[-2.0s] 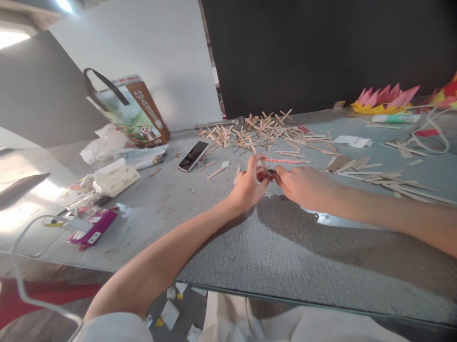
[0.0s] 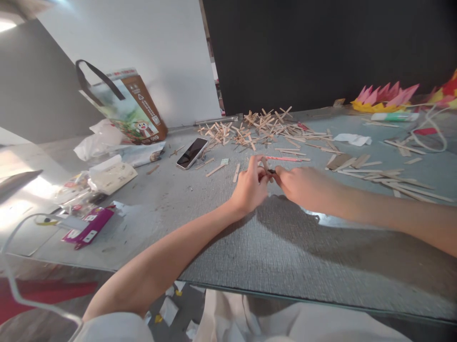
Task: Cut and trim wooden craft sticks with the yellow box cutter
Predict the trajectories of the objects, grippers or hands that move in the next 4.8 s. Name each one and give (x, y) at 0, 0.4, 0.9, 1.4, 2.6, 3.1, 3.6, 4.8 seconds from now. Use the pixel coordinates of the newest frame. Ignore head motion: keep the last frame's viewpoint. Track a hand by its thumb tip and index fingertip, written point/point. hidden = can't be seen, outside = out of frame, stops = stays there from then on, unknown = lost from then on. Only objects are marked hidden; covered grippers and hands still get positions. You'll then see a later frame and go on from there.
yellow and black box cutter: (274, 173) (298, 185) (294, 190) (293, 190) (302, 176) (304, 191) (305, 192) (303, 196)
wooden craft stick: (266, 168) (264, 171) (261, 172) (262, 173) (268, 155) (268, 155) (269, 157) (271, 160)
left hand: (265, 177)/(269, 162) (266, 178)/(266, 163) (268, 178)/(262, 166) (269, 178)/(261, 166) (270, 171)/(273, 171) (270, 169)/(268, 176) (271, 166)/(270, 177) (263, 180)/(269, 178)
right hand: (281, 180)/(281, 182) (270, 174)/(282, 185) (267, 175)/(280, 185) (266, 173)/(280, 185) (282, 144)/(283, 156) (272, 161)/(284, 176) (272, 163)/(283, 176) (272, 168)/(280, 180)

